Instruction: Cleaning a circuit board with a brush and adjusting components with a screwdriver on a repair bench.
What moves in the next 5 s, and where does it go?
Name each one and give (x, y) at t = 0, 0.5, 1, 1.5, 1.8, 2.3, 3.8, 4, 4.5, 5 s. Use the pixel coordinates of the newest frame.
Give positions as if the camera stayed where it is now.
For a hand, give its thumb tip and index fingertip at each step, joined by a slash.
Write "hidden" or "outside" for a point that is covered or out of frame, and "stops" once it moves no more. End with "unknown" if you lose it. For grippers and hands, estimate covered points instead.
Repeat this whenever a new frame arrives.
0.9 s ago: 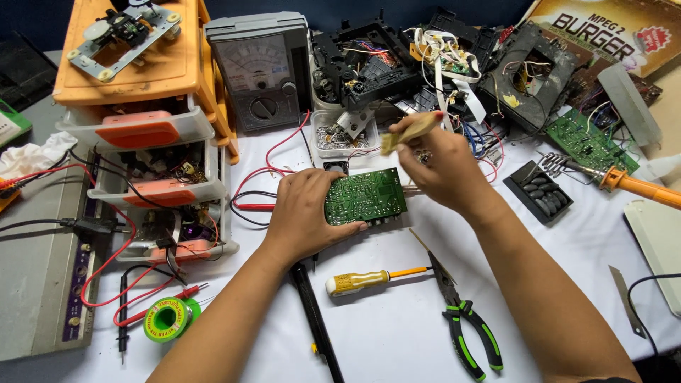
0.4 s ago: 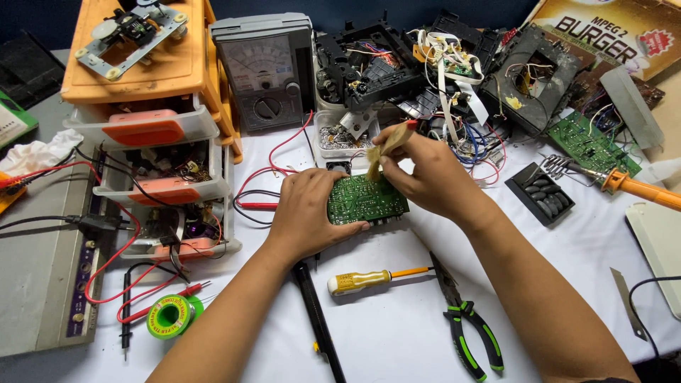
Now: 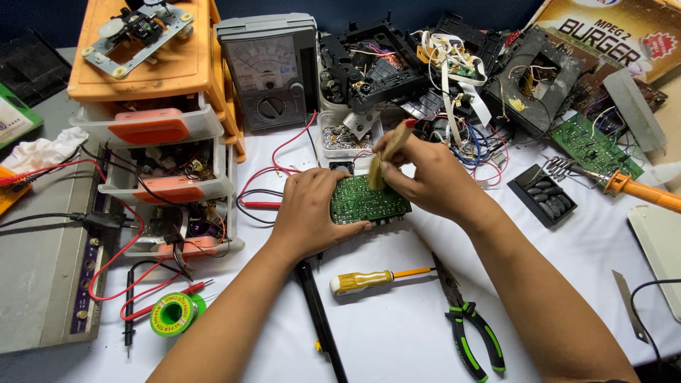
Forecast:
wooden brush with red-tipped handle: (390, 148) (384, 147) (377, 149) (372, 151) (392, 157) (364, 155) (391, 140) (376, 156) (381, 139) (371, 144)
left hand: (366, 226)/(350, 177) (365, 225)/(349, 176) (364, 225)/(350, 176) (365, 226)/(349, 176) (362, 226)/(342, 173) (362, 226)/(341, 178) (371, 233)/(335, 165) (360, 231)/(332, 175) (357, 229)/(333, 184) (356, 228)/(332, 186)
right hand: (383, 167)/(379, 152) (375, 164)/(374, 149) (371, 160)/(363, 148) (364, 164)/(365, 157) (378, 176)/(376, 163) (357, 158)/(363, 158) (378, 161)/(370, 143) (369, 176)/(359, 159) (364, 154)/(359, 145) (361, 161)/(362, 155)

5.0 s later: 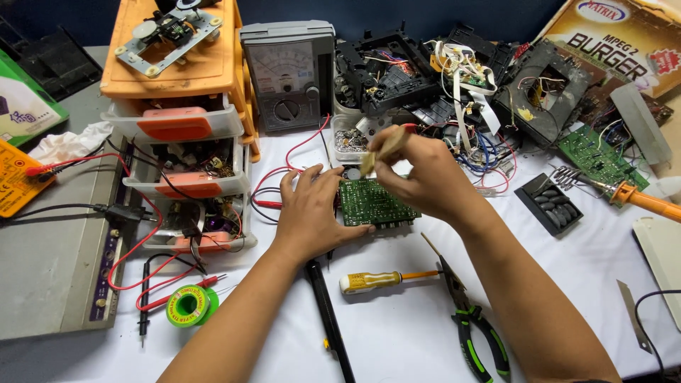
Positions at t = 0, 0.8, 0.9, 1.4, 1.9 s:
wooden brush with red-tipped handle: (385, 148) (369, 157) (370, 148) (373, 147) (471, 187)
left hand: (366, 230)/(343, 188) (365, 230)/(342, 191) (365, 230)/(342, 189) (367, 230)/(342, 190) (373, 234)/(340, 157)
right hand: (374, 164)/(375, 159) (361, 170)/(356, 161) (363, 159)/(361, 153) (358, 165)/(358, 156) (464, 219)/(472, 206)

